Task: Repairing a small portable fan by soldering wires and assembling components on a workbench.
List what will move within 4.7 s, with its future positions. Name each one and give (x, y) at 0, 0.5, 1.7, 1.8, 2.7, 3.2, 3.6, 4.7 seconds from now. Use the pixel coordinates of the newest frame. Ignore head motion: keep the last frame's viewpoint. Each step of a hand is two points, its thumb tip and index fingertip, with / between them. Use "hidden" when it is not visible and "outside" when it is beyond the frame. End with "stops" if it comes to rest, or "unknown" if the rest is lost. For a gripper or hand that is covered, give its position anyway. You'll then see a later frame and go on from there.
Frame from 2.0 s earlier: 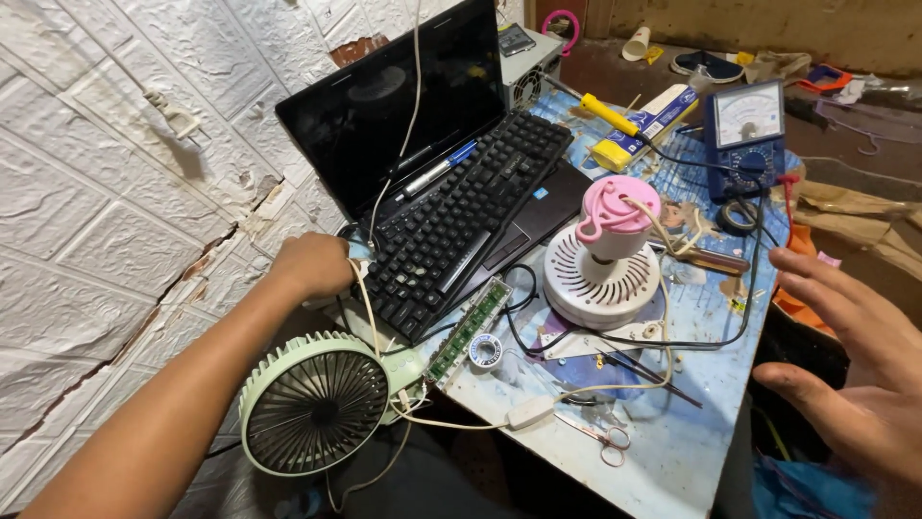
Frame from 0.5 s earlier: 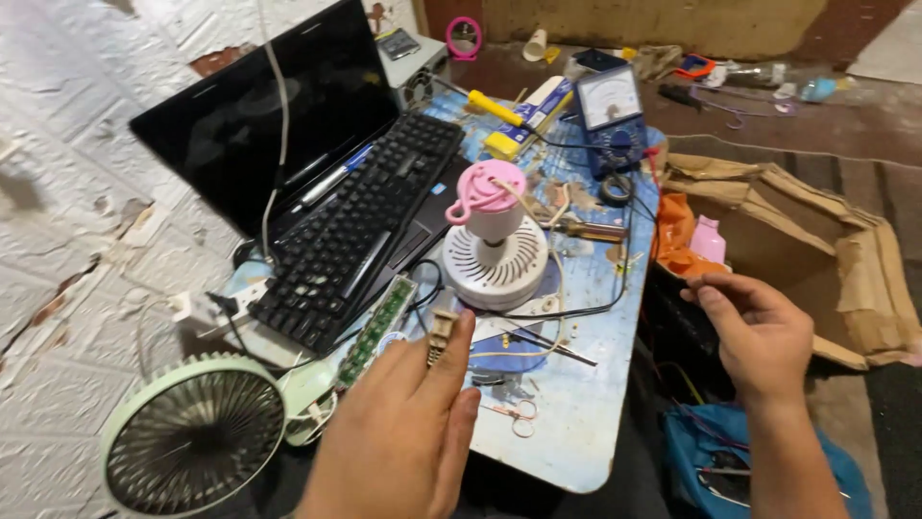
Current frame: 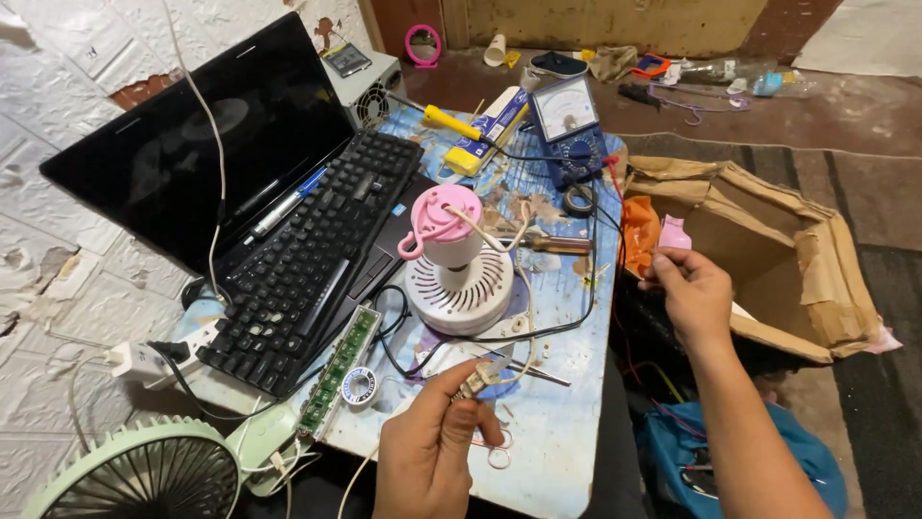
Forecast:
white two-prong power plug: (477, 382) (488, 400) (496, 402) (496, 403) (512, 436) (603, 448) (629, 420) (525, 393)
red-tipped multimeter probe: hidden hidden hidden hidden hidden hidden (661, 372) (654, 471)
black-tipped multimeter probe: hidden hidden hidden hidden hidden hidden (658, 358) (682, 444)
left hand: (463, 397)/(484, 365) (473, 413)/(486, 388) (492, 421)/(497, 392) (493, 420)/(496, 391) (547, 443)/(536, 432) (626, 453)/(629, 421) (655, 427)/(650, 394) (546, 392)/(521, 414)
right hand: (657, 257)/(652, 253) (652, 223)/(640, 211) (577, 156)/(579, 153) (579, 158)/(581, 152) (621, 350)/(627, 355) (689, 326)/(664, 316) (688, 285)/(661, 281) (722, 409)/(687, 399)

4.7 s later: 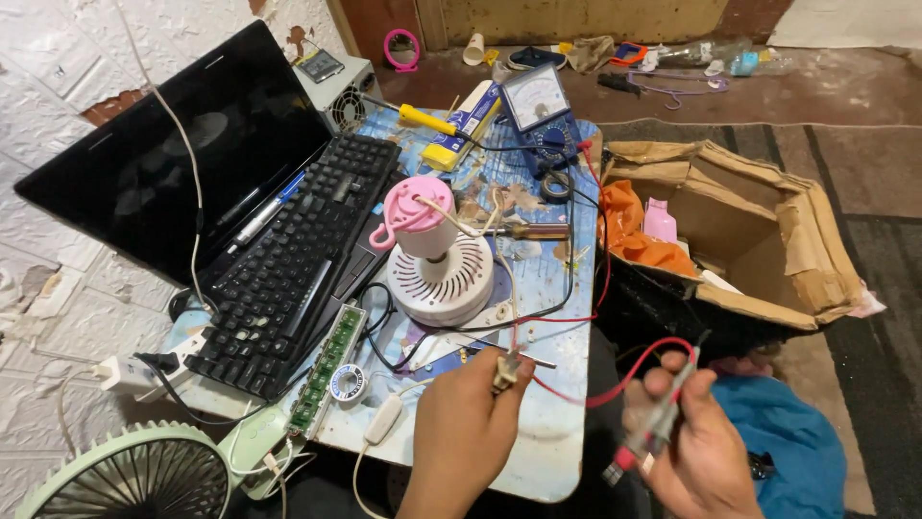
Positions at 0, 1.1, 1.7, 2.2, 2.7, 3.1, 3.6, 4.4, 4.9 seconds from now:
white two-prong power plug: (507, 371) (497, 399) (499, 404) (468, 395) (451, 399) (463, 416) (453, 400) (484, 379) (492, 381)
red-tipped multimeter probe: (641, 440) (556, 426) (551, 449) (525, 445) (523, 429) (573, 394) (569, 417) (571, 415) (578, 416)
black-tipped multimeter probe: (667, 411) (612, 378) (621, 388) (584, 376) (569, 363) (586, 363) (569, 370) (582, 373) (584, 383)
left hand: (527, 367)/(505, 392) (532, 376)/(546, 365) (530, 379)/(549, 385) (500, 373)/(517, 379) (484, 371)/(505, 371) (492, 381)/(514, 372) (487, 375)/(504, 379) (478, 386)/(461, 329) (483, 393)/(466, 328)
right hand: (703, 373)/(670, 367) (613, 379)/(603, 369) (616, 387)/(606, 382) (655, 508)/(607, 500) (702, 467)/(665, 513) (568, 428)/(546, 401) (546, 428)/(538, 412) (547, 432)/(547, 400) (552, 416)/(558, 393)

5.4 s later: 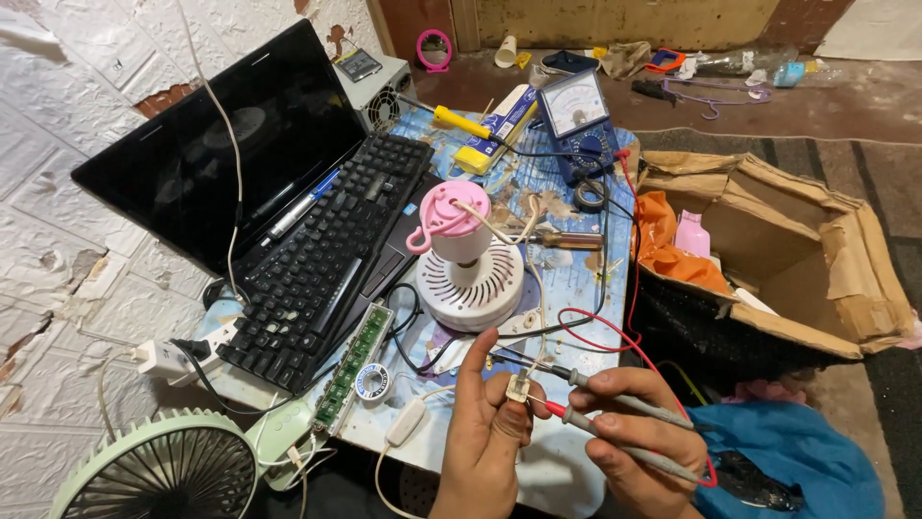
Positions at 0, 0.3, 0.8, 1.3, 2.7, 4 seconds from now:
red-tipped multimeter probe: (622, 444) (616, 438) (617, 439) (615, 459) (721, 205) (602, 140)
black-tipped multimeter probe: (628, 401) (616, 399) (623, 407) (634, 419) (706, 208) hidden
left hand: (512, 400)/(496, 333) (518, 400)/(499, 334) (524, 401)/(506, 335) (539, 401)/(492, 339) (531, 406)/(499, 364) (532, 408)/(506, 367)
right hand: (597, 447)/(599, 423) (586, 442)/(589, 413) (588, 432)/(595, 410) (579, 452)/(587, 426) (694, 199)/(681, 190) (608, 149)/(590, 150)

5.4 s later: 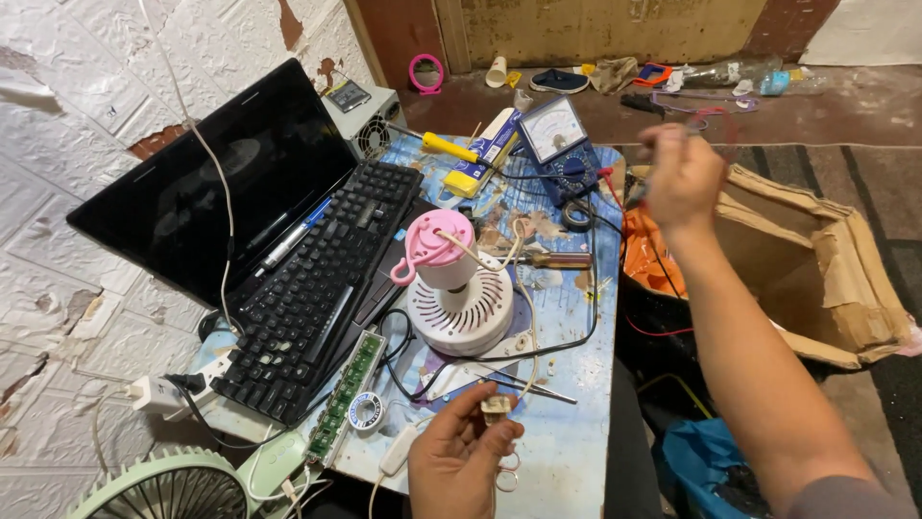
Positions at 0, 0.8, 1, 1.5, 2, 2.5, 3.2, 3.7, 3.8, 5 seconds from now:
white two-prong power plug: (497, 407) (498, 417) (465, 411) (392, 473) outside (427, 517) (417, 462) (425, 439) stops
red-tipped multimeter probe: hidden (607, 438) (616, 449) (568, 453) (556, 460) (552, 462) (528, 506) (521, 507) (521, 503) (481, 517)
black-tipped multimeter probe: hidden (581, 416) (587, 424) (544, 427) (535, 436) (532, 438) (513, 461) (520, 466) (520, 465) (493, 480)
white inline cord switch: (399, 448) (399, 448) (399, 448) (402, 459) (423, 474) (428, 469) (429, 431) (435, 409) stops
left hand: (508, 423)/(490, 387) (513, 429)/(506, 388) (473, 421)/(469, 385) (404, 470)/(386, 455) (407, 493)/(406, 478) (398, 508)/(424, 500) (435, 449)/(432, 443) (447, 433)/(438, 420) stops
right hand: (670, 131)/(642, 147) (560, 464)/(566, 444) (569, 467)/(569, 442) (525, 468)/(519, 445) (516, 477)/(509, 459) (514, 479)/(506, 462) outside/(477, 489) (475, 500)/(483, 467) (477, 497)/(484, 464) (451, 506)/(451, 479)

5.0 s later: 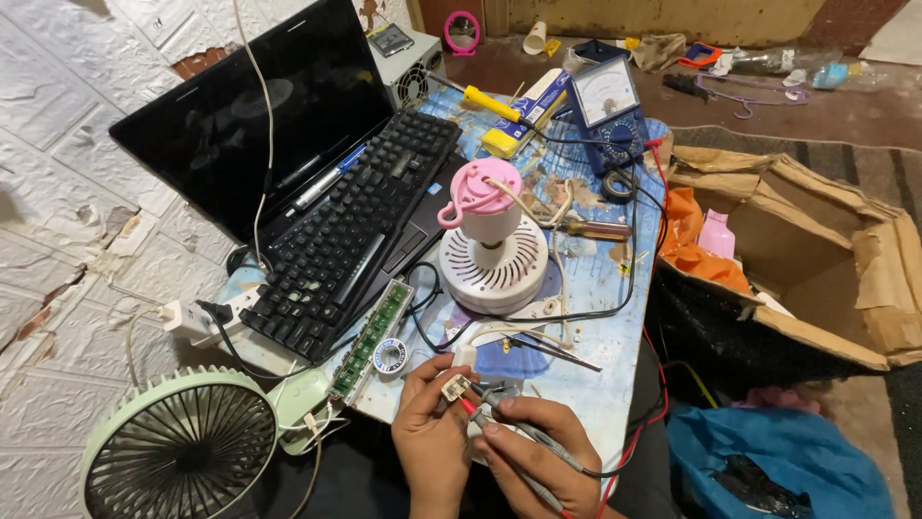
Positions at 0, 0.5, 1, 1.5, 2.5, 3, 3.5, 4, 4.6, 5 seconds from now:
red-tipped multimeter probe: (514, 461) (512, 463) (511, 463) (504, 466) stops
black-tipped multimeter probe: (529, 428) (526, 434) (530, 440) (524, 435) (523, 444) (519, 443) (518, 451) stops
left hand: (474, 387)/(470, 371) (475, 389)/(471, 378) (477, 396)/(471, 381) (473, 391)/(470, 376) (478, 392)/(472, 378) (474, 391)/(470, 380) (471, 395)/(466, 390) (473, 388)/(472, 392) (472, 390)/(467, 381) (471, 388)/(468, 382)
right hand: (484, 449)/(487, 423) (482, 456)/(483, 426) (480, 457)/(482, 436) (477, 457)/(478, 431) (481, 465)/(474, 436) (482, 480)/(479, 427) (475, 476)/(469, 440) stops

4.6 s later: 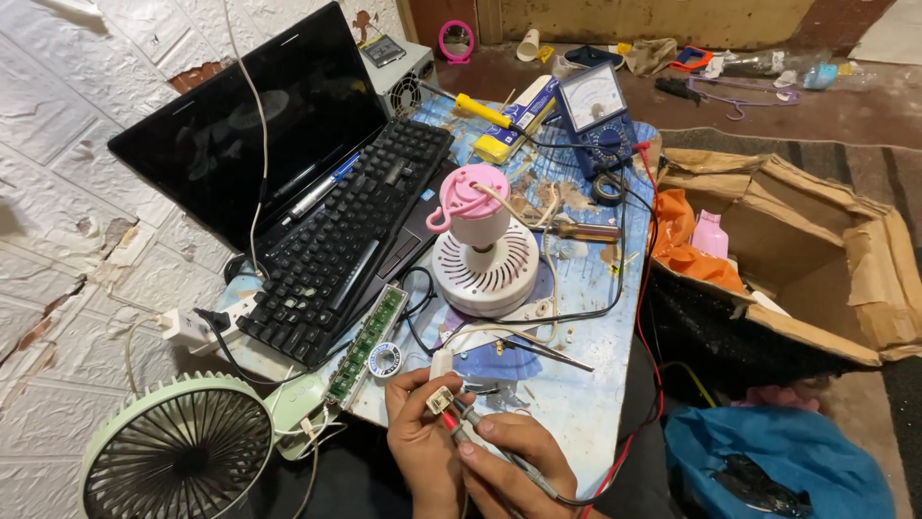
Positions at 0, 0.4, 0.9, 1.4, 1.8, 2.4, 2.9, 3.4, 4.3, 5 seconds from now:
red-tipped multimeter probe: (493, 469) (493, 467) (493, 468) (510, 464) (560, 421) (553, 435) (557, 428) (548, 430) (559, 442) (550, 425)
black-tipped multimeter probe: (509, 454) (509, 453) (509, 455) (521, 432) (553, 384) (541, 391) (541, 389) (529, 380) (517, 380) (520, 387)
white inline cord switch: (441, 365) (442, 363) (440, 366) (447, 367) (454, 364) (453, 369) (465, 370) (449, 363) stops
left hand: (465, 391)/(460, 382) (464, 389)/(461, 383) (467, 392)/(464, 391) (458, 407)/(467, 390) (466, 389)/(476, 376) (471, 392)/(475, 386) (462, 383)/(477, 384) (455, 381)/(467, 383) stops
right hand: (464, 469)/(461, 446) (466, 469)/(463, 445) (464, 470)/(462, 446) (479, 457)/(477, 435) (514, 412)/(512, 395) (503, 431)/(502, 403) (510, 420)/(503, 415) (502, 432)/(489, 415) (522, 430)/(497, 433) (551, 448)/(499, 411)

